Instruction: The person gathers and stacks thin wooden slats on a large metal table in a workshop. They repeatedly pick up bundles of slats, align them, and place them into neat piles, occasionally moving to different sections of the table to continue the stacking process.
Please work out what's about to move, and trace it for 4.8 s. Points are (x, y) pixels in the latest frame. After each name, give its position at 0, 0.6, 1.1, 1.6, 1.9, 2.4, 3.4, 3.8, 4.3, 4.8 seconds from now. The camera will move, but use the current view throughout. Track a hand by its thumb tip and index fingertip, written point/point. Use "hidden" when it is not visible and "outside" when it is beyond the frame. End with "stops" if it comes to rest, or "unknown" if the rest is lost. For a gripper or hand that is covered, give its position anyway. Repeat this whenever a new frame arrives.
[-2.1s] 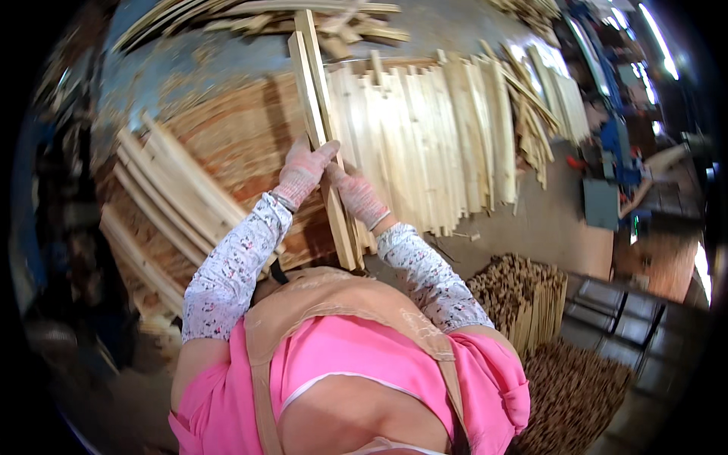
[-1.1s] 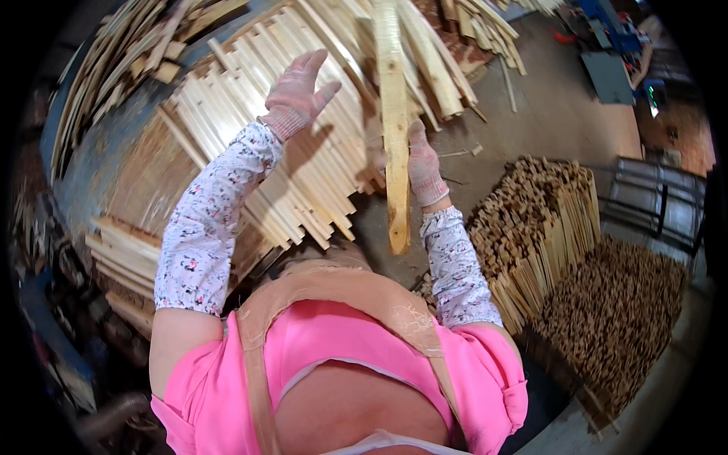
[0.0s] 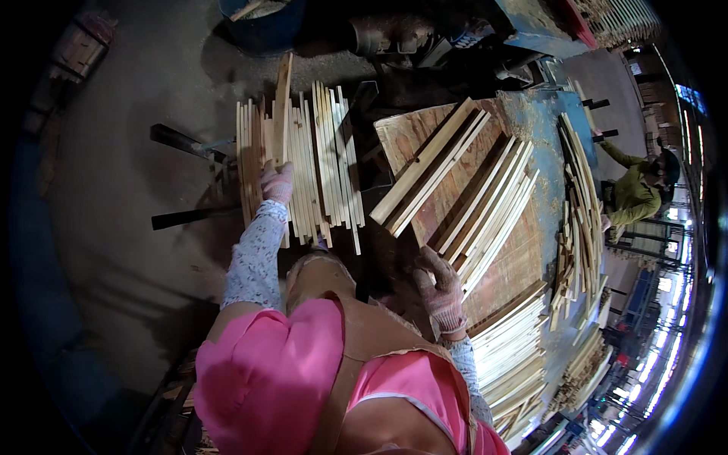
long knotty wooden slat: (281, 127) (314, 142) hidden hidden hidden hidden hidden hidden hidden hidden
small bundle of thin pale slats: (487, 210) (487, 210) (487, 210) (484, 217) (479, 214) (475, 217) (507, 207) (507, 207) (498, 215) (550, 221)
flat knotty wooden slat: hidden hidden (495, 233) (493, 232) (489, 240) (490, 261) (299, 150) hidden hidden hidden
left hand: (289, 165)/(272, 159) (316, 179)/(312, 172) (417, 189)/(403, 153) (468, 223)/(456, 193) (468, 217)/(455, 192) (471, 215)/(460, 190) (294, 169)/(286, 177) (328, 122)/(306, 109) (479, 220)/(478, 195) (533, 213)/(541, 188)
right hand: (417, 274)/(425, 251) (415, 298)/(420, 282) (459, 307)/(467, 298) (476, 253)/(480, 248) (479, 258)/(474, 256) (482, 279)/(476, 276) (469, 226)/(474, 213) (505, 247)/(511, 246) (499, 218)/(499, 224) (555, 220)/(564, 217)

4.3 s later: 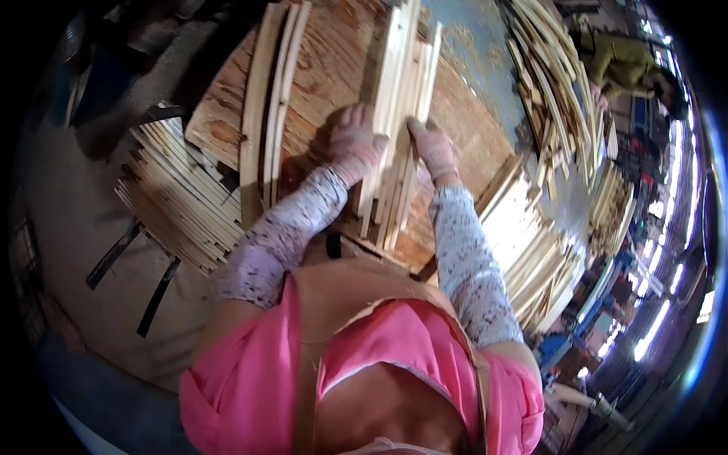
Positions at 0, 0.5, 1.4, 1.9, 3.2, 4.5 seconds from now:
small bundle of thin pale slats: (397, 123) (468, 117) (426, 225) (420, 202) (453, 219) (453, 219)
brownish wooden slat: (471, 199) (471, 199) (471, 199) (471, 199) (475, 198) (191, 161)
left hand: (383, 134)/(367, 103) (442, 106)/(439, 64) (389, 190)/(411, 169) (394, 194)/(397, 171) (497, 201)/(495, 186) (197, 183)/(191, 175)
right hand: (409, 119)/(419, 119) (482, 104)/(502, 89) (428, 240)/(452, 224) (420, 236)/(424, 220) (441, 277)/(459, 269) (287, 255)/(292, 225)

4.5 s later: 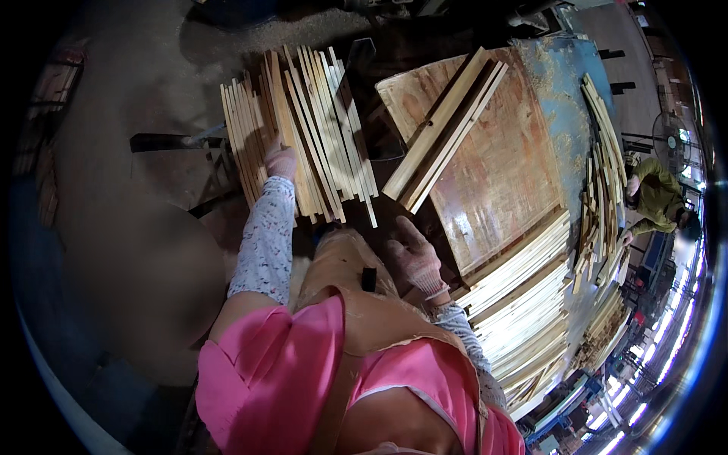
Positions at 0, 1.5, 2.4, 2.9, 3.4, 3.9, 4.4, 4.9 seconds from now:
flat yellowish wooden slat: hidden hidden (519, 338) (538, 311) (256, 175) (295, 118) hidden hidden
left hand: (285, 146)/(279, 136) (478, 253)/(484, 235) (492, 239)/(504, 217) (538, 263)/(570, 268) (273, 197)/(247, 193) (294, 138)/(292, 143) (310, 128)/(288, 111) (486, 213)/(480, 196)
right hand: (390, 244)/(402, 219) (438, 351)/(431, 348) (491, 385)/(479, 378) (515, 381)/(507, 376) (481, 301)/(469, 294) (435, 294)/(433, 283) (438, 328)/(436, 323) (460, 350)/(450, 345)

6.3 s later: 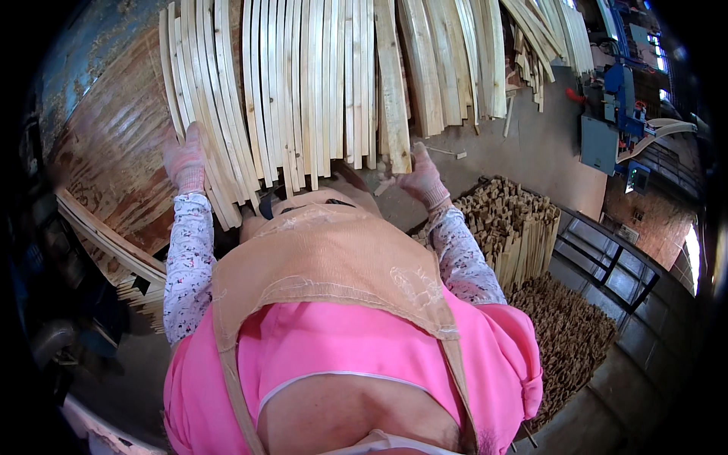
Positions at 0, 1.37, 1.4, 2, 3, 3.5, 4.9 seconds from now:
small bundle of thin pale slats: (207, 108) (193, 123) (193, 123) (193, 123) (206, 103) (188, 98) (198, 198)
flat tan wooden slat: (392, 80) (172, 299) (175, 295) hidden hidden hidden hidden
wide batch of thin pale slats: (309, 80) (309, 80) (309, 80) (309, 80) (288, 69) (286, 52) (285, 133)
left hand: (196, 124)/(175, 125) (187, 294)/(191, 292) (187, 289)/(191, 288) (153, 302)/(143, 307) (196, 87)/(186, 80) (176, 97)/(176, 89) (188, 182)/(173, 163)
right hand: (413, 143)/(387, 147) (212, 298)/(194, 299) (214, 296)/(196, 296) (242, 244)/(233, 221) (324, 29)/(331, 13) (343, 21)/outside (363, 102)/(363, 69)

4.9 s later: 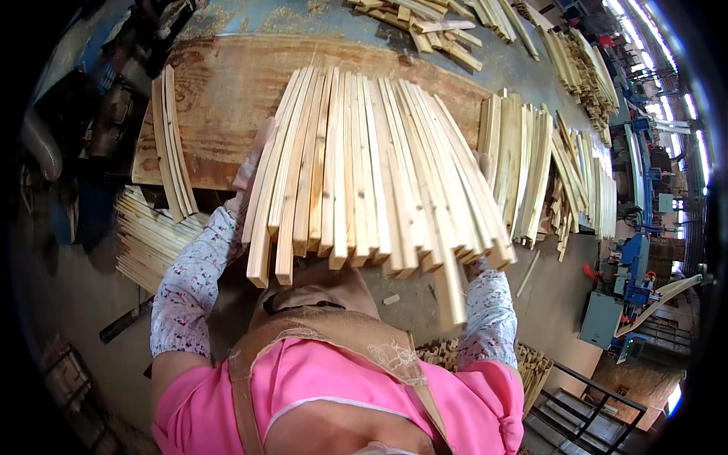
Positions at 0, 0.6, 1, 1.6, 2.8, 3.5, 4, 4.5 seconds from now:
small bundle of thin pale slats: (293, 165) (307, 163) (337, 131) (327, 135) (366, 126) stops
wide batch of thin pale slats: (392, 171) (379, 173) (401, 148) (396, 145) (429, 146) stops
broad pale wooden slat: hidden (483, 158) (483, 158) (483, 158) (474, 163) (498, 160) (500, 166) (504, 167)
left hand: (289, 152)/(284, 132) (274, 183)/(274, 165) (311, 144)/(302, 130) (307, 154)/(292, 132) (342, 152)/(327, 132) (354, 149)/(333, 129) (351, 137)/(337, 124) (344, 135)/(334, 122)
right hand: (452, 186)/(462, 162) (436, 201)/(434, 190) (451, 167)/(457, 163) (441, 83)/(444, 78) (473, 137)/(473, 140) (494, 145)/(504, 149) (490, 153)/(507, 141) (505, 164)/(521, 156)

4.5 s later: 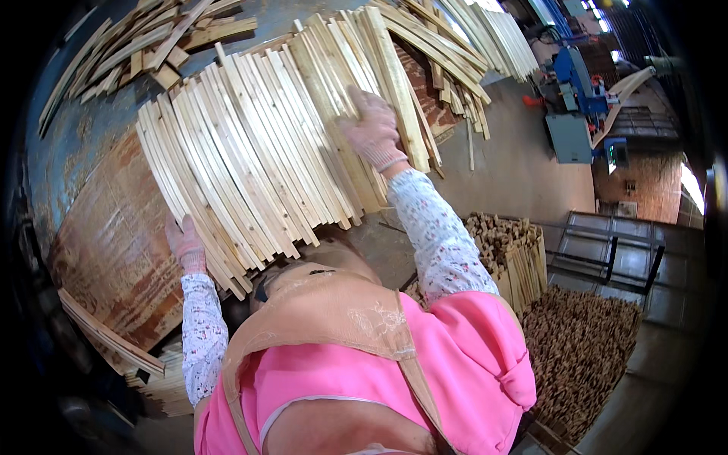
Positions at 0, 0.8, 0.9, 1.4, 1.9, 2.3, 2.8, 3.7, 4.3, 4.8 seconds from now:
handful of pale wooden slats: (387, 97) (387, 97) (387, 97) (394, 95) (488, 86) (530, 103) (528, 92) (531, 38) stops
left hand: (186, 216)/(172, 209) (345, 155)/(320, 146) (338, 154)/(316, 146) (343, 151)/(315, 140) (478, 108)/(469, 103) (504, 114)/(506, 114) (513, 97)/(513, 99) (489, 72)/(478, 68) (480, 54)/(466, 47) (477, 45)/(461, 36)
right hand: (339, 117)/(356, 89) (365, 135)/(383, 102) (365, 133)/(384, 99) (394, 136)/(406, 104) (481, 149)/(494, 120) (518, 150)/(525, 137) (521, 120)/(515, 114) (524, 55)/(528, 50) (522, 52)/(527, 48) (480, 44)/(477, 37)

